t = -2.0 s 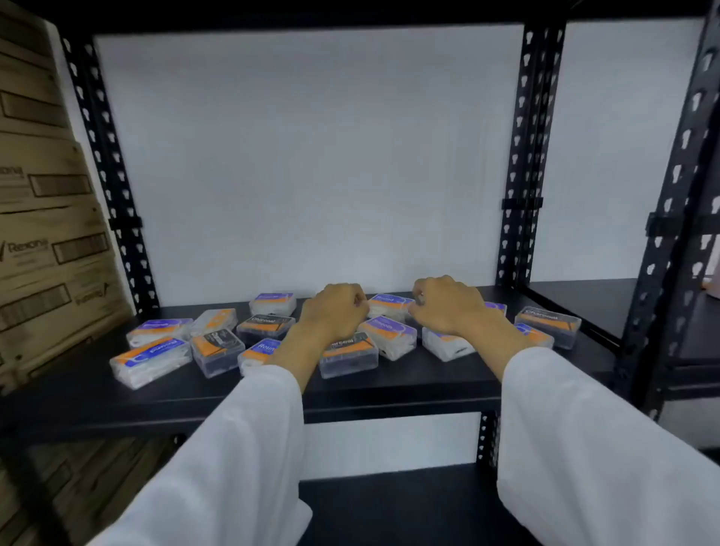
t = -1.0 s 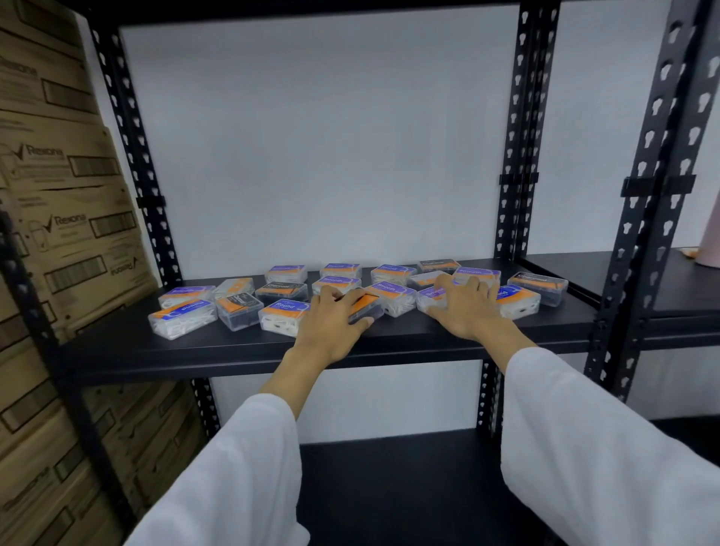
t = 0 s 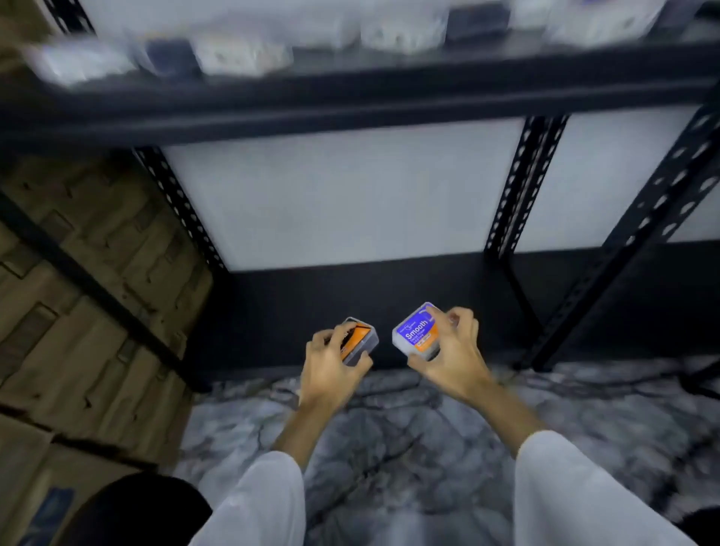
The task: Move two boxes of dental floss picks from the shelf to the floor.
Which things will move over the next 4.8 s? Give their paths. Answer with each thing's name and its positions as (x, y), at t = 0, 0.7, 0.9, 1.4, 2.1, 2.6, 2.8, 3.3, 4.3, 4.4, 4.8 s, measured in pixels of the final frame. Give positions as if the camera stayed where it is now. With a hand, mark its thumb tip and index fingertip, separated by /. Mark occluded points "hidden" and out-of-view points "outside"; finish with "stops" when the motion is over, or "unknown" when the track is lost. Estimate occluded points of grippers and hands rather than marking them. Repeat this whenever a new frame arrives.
black Charcoal floss pick box: (357, 340) (376, 403) stops
purple Smooth floss pick box: (419, 331) (419, 396) (418, 399) (412, 398) stops
blue Round floss pick box: (242, 52) (242, 52) (242, 52) (242, 52) (242, 52) (242, 52) (254, 44) (295, 27) (350, 314) (364, 351) (369, 401)
purple Smooth floss pick box: (403, 28) (403, 28) (403, 28) (403, 28) (403, 28) (403, 28) (394, 14) (402, 19) (441, 298) (437, 339) (424, 391)
left hand: (365, 354)/(351, 322) (374, 410)/(375, 388) (371, 412)/(375, 388) (365, 394)/(367, 382) (366, 228)/(373, 233) outside (262, 24)/outside (340, 19)/outside (373, 335)/(357, 295) (381, 364)/(365, 330) (383, 404)/(367, 388)
right hand: (409, 356)/(427, 308) (404, 404)/(426, 385) (406, 412)/(425, 388) (420, 403)/(422, 388) (446, 225)/(446, 226) outside outside (395, 7)/outside (430, 329)/(437, 294) (429, 361)/(435, 332) (414, 400)/(426, 388)

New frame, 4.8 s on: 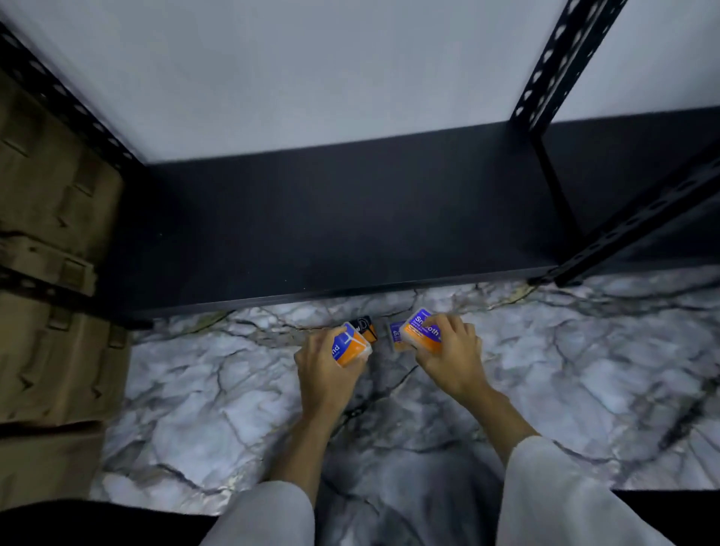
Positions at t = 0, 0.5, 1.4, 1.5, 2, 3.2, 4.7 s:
blue Round floss pick box: (350, 344) (360, 333) (360, 529) (360, 529) hidden hidden hidden
left hand: (368, 351)/(346, 330) (369, 352)/(360, 319) (498, 175)/(498, 168) unknown
right hand: (411, 349)/(426, 325) (407, 344)/(416, 316) (646, 198)/(613, 171) unknown

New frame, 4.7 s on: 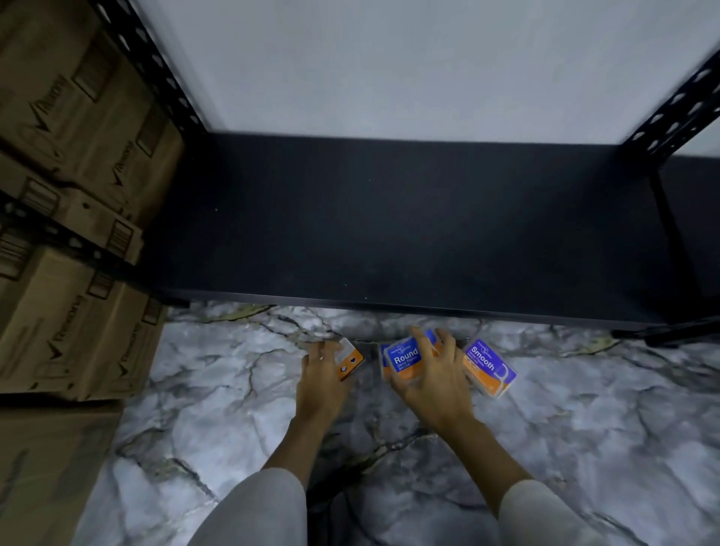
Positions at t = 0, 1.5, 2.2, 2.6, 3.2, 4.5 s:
gray and orange floss pick box: (348, 358) (342, 385) stops
blue Round floss pick box: (409, 353) (401, 369) stops

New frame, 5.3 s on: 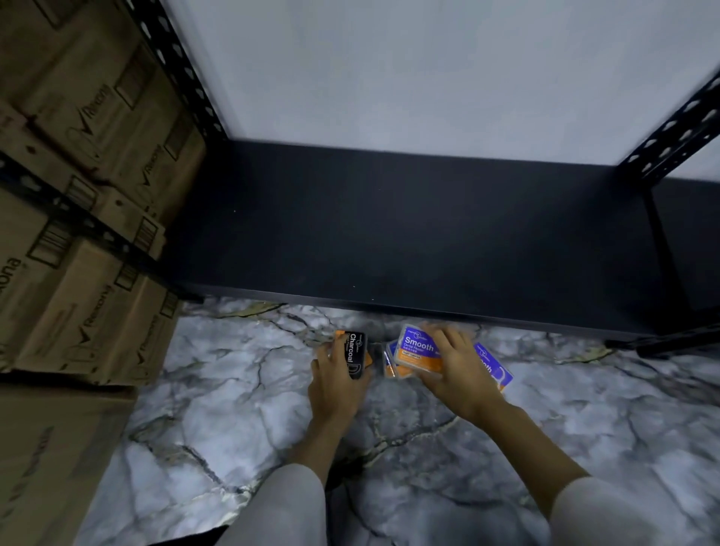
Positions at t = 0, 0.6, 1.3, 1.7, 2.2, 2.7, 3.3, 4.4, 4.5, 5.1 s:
left hand: (370, 368)/(343, 333) (346, 341)/(343, 335) unknown
right hand: (411, 368)/(425, 323) (452, 358)/(447, 313) unknown

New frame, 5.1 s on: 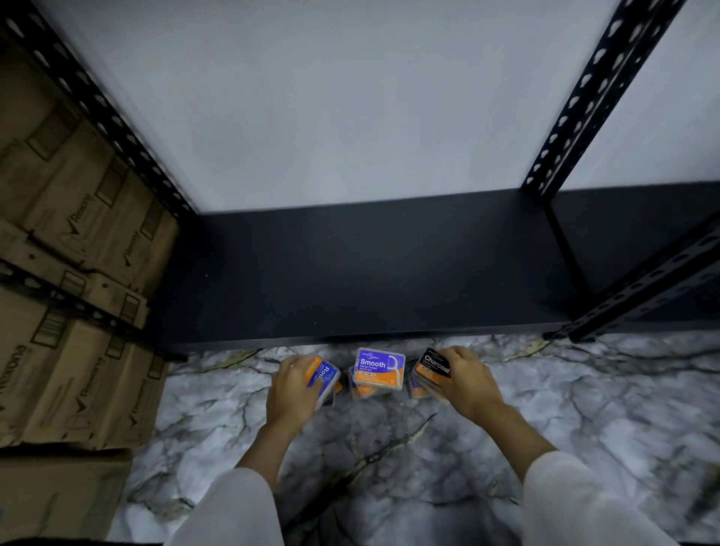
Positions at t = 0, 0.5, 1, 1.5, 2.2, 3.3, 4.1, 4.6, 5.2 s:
blue Round floss pick box: outside outside outside outside outside (385, 291) (379, 368) stops
purple Smooth floss pick box: outside outside outside outside outside (542, 285) (441, 365) stops
left hand: (319, 374)/(314, 357) (385, 284)/(388, 284) unknown
right hand: (442, 372)/(440, 350) (507, 290)/(502, 282) unknown

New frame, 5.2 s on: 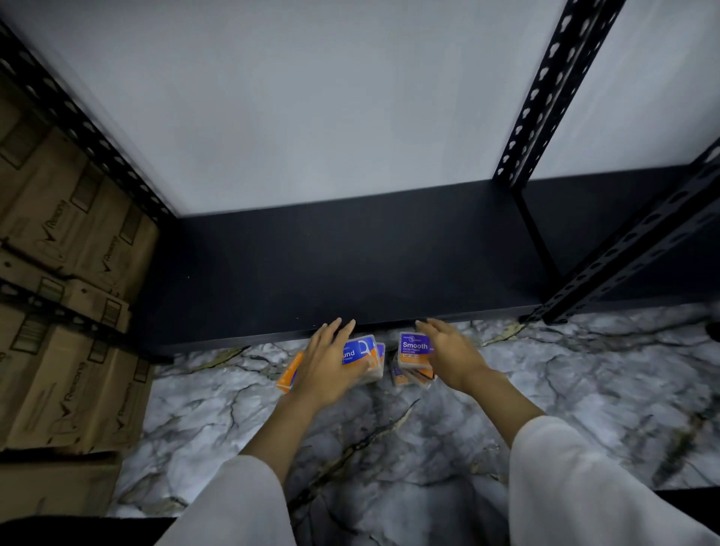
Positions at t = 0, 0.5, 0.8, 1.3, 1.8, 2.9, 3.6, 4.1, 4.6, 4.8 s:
black Charcoal floss pick box: outside outside outside outside outside outside (289, 372) (301, 366) (294, 366) (287, 372)
black Charcoal floss pick box: outside outside outside outside outside hidden (383, 348) (349, 349) (346, 346) (340, 349)
left hand: (367, 355)/(350, 316) (403, 264)/(391, 260) outside outside outside outside (299, 378)/(288, 343) (309, 379)/(300, 341) (303, 375)/(282, 335) (272, 360)/(265, 326)
right hand: (428, 353)/(421, 316) (495, 254)/(497, 234) outside outside outside outside (363, 370)/(363, 325) (334, 365)/(333, 324) (332, 355)/(332, 320) (332, 339)/(325, 311)

